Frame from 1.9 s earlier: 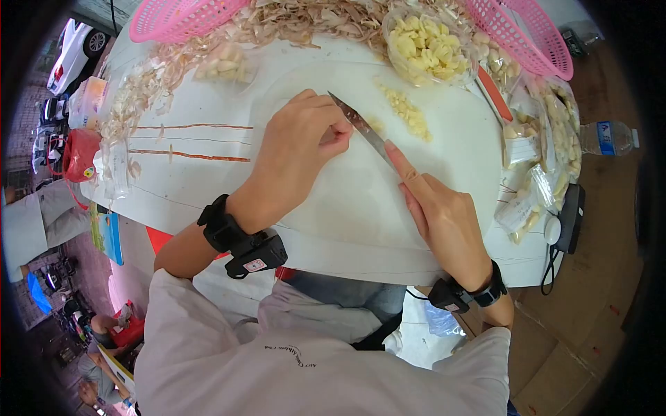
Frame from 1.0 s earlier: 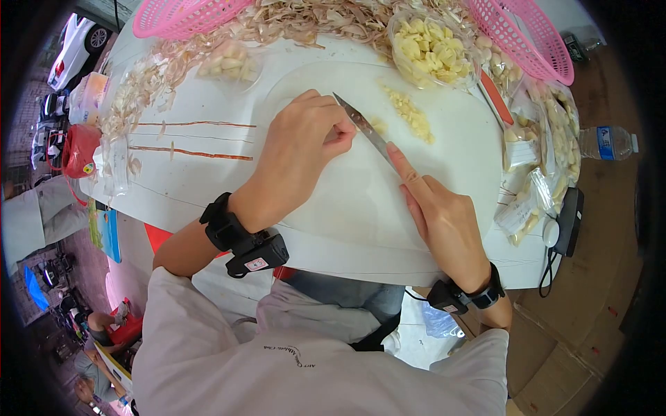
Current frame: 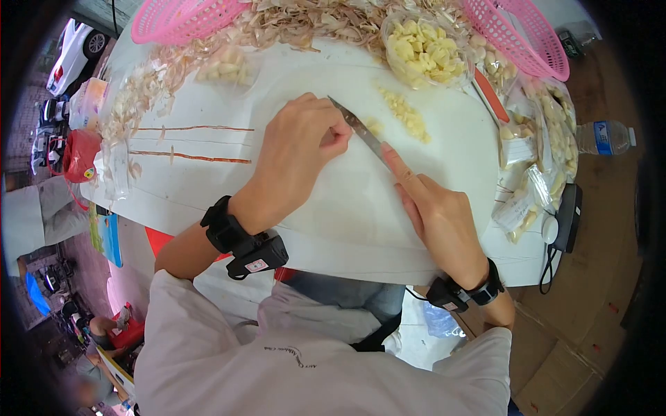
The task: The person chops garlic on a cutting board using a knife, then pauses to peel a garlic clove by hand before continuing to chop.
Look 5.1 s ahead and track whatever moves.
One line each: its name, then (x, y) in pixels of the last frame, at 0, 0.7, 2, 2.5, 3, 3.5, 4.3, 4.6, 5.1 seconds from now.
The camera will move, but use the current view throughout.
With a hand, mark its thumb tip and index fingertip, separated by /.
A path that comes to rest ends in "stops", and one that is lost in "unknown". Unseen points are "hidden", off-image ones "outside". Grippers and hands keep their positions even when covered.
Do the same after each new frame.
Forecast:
red-handled knife: (381, 153) (382, 152) (381, 153) (381, 152) (381, 153) (384, 150) (416, 143) (408, 154) (386, 170)
left hand: (341, 135)/(334, 132) (342, 135)/(335, 132) (340, 135)/(333, 132) (340, 136)/(336, 133) (340, 137)/(335, 133) (340, 136)/(334, 132) (302, 85)/(317, 52) (302, 92)/(318, 54) (258, 59)/(266, 16)
right hand: (411, 196)/(386, 147) (407, 196)/(389, 145) (409, 197)/(386, 146) (407, 196)/(387, 143) (405, 197)/(386, 145) (406, 195)/(390, 145) (427, 178)/(419, 130) (422, 183)/(412, 136) (408, 199)/(389, 154)

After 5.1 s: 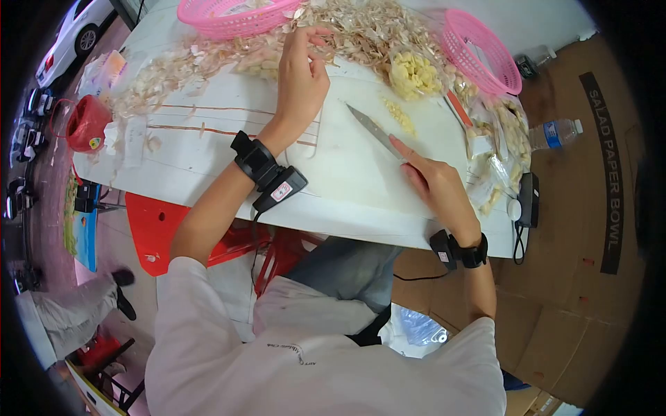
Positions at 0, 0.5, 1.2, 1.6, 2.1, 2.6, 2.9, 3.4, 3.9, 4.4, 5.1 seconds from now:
red-handled knife: (393, 148) (415, 135) (412, 132) (408, 136) (399, 135) (402, 135) (407, 134) (405, 136) stops
left hand: (310, 60)/(326, 32) (304, 43)/(302, 34) (281, 26)/(281, 12) (281, 29)/(278, 15) (285, 27)/(284, 12) (286, 27)/(285, 11) (287, 27)/(285, 12) (285, 30)/(286, 12) (288, 27)/(287, 12) (276, 28)/(275, 14) (274, 29)/(272, 12)
right hand: (409, 170)/(397, 135) (424, 162)/(419, 126) (421, 154)/(410, 124) (417, 157)/(409, 124) (415, 161)/(401, 127) (417, 158)/(406, 125) (419, 157)/(411, 124) (419, 157)/(410, 126) (417, 163)/(403, 133) stops

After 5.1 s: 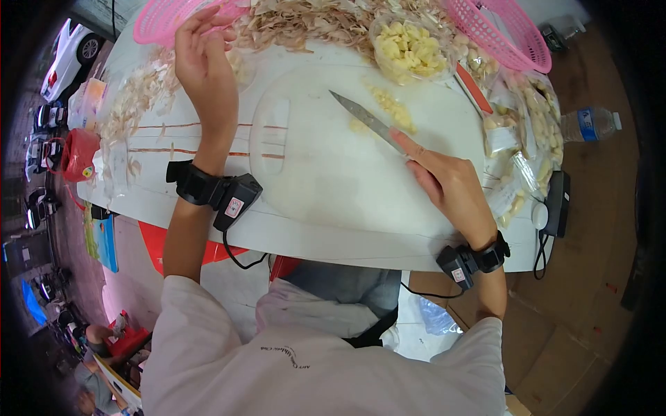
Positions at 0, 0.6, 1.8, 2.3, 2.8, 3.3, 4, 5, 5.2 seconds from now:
left hand: (208, 33)/(205, 14) (210, 33)/(205, 13) (225, 37)/(226, 16) unknown
right hand: (414, 169)/(394, 131) (408, 171)/(384, 136) (413, 173)/(392, 128) (417, 185)/(386, 142) (421, 183)/(392, 143) (419, 190)/(389, 144) (414, 180)/(388, 143) (411, 176)/(387, 138) (415, 172)/(398, 129)

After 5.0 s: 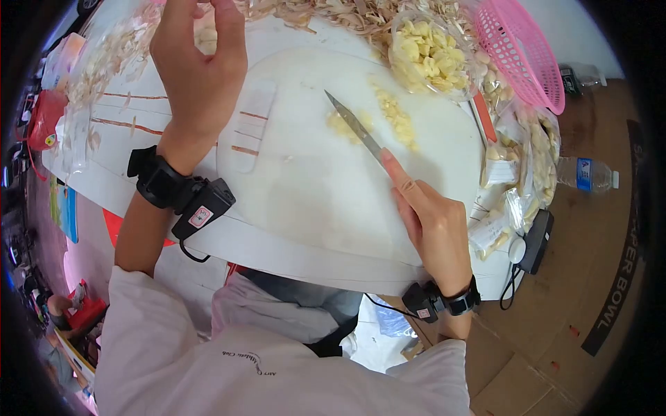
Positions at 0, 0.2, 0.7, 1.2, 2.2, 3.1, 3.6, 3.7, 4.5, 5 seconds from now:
red-handled knife: (381, 157) (396, 152) (390, 154) (395, 156) (392, 160) (390, 160) (380, 160) (372, 158) (413, 152) (385, 172)
peeled yellow garlic clove: (350, 125) (351, 128) (351, 128) (351, 128) (350, 129) (350, 129) (348, 127) (351, 126) (371, 120) (382, 111)
right hand: (400, 197)/(385, 153) (406, 193)/(401, 146) (408, 196)/(395, 152) (411, 205)/(400, 153) (415, 204)/(398, 161) (413, 207)/(396, 161) (401, 203)/(385, 159) (400, 208)/(378, 157) (417, 199)/(422, 142) (398, 207)/(388, 164)

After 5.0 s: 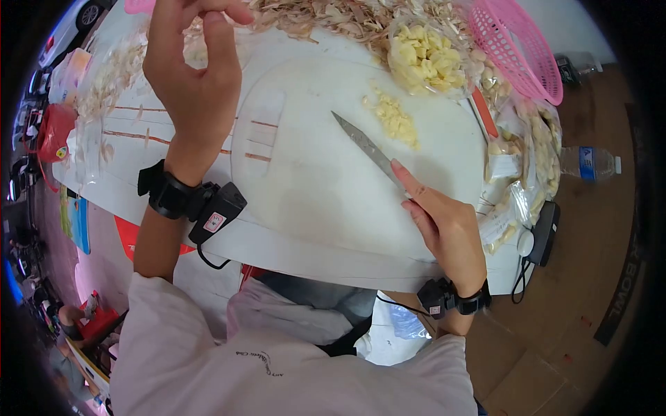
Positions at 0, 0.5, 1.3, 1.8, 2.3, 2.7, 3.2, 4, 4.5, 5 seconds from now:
red-handled knife: (391, 172) (416, 165) (421, 148) (419, 147) (418, 153) (428, 155) (423, 156) (446, 155) (448, 159) (431, 160)
pile of minced garlic: (396, 120) (398, 119) (391, 118) (391, 118) (394, 119) (398, 124) (400, 121) (406, 126) (408, 131) (401, 122)
left hand: (208, 14)/outside (207, 14)/outside (201, 14)/outside (201, 5)/outside (218, 24)/(234, 24) (224, 71)/(242, 59) (220, 62)/(224, 53) (213, 49)/(214, 49) (221, 55)/(222, 50) (215, 76)/(220, 59)
right hand: (405, 204)/(394, 164) (431, 201)/(426, 160) (432, 186)/(427, 140) (437, 190)/(427, 147) (429, 190)/(428, 147) (435, 190)/(439, 147) (429, 192)/(431, 150) (449, 184)/(454, 150) (451, 186)/(456, 153) (438, 188)/(438, 153)

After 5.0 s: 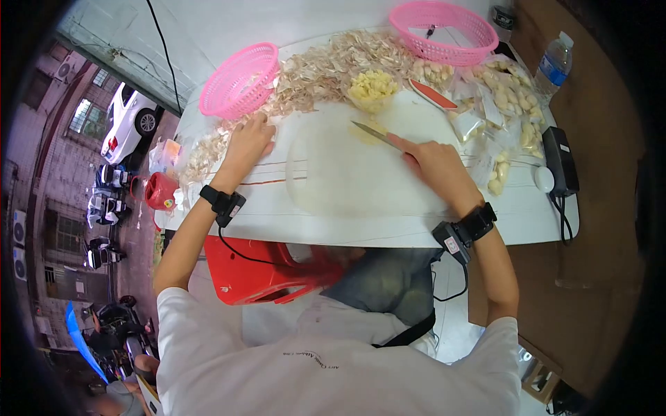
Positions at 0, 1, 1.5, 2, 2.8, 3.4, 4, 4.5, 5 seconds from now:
red-handled knife: (389, 140) (380, 158) (377, 141) (383, 150) (375, 147) (367, 144) stops
small whitish garlic clove: hidden hidden (322, 108) (329, 111) (367, 140) (363, 140) (364, 144) (372, 136) (363, 144)
left hand: (268, 143)/(267, 133) (297, 92)/(307, 86) (322, 111)/(323, 107) (325, 115)/(325, 111) (352, 147)/(356, 140) (351, 140)/(350, 130) (353, 147)/(351, 140) (361, 173)/(355, 164) (354, 150)/(349, 140)
right hand: (407, 157)/(393, 135) (400, 171)/(379, 149) (392, 154)/(375, 130) (394, 161)/(387, 142) (360, 150)/(363, 136) (368, 145)/(361, 134) (366, 148)/(364, 138) (372, 144)/(371, 130) (366, 152)/(361, 138)

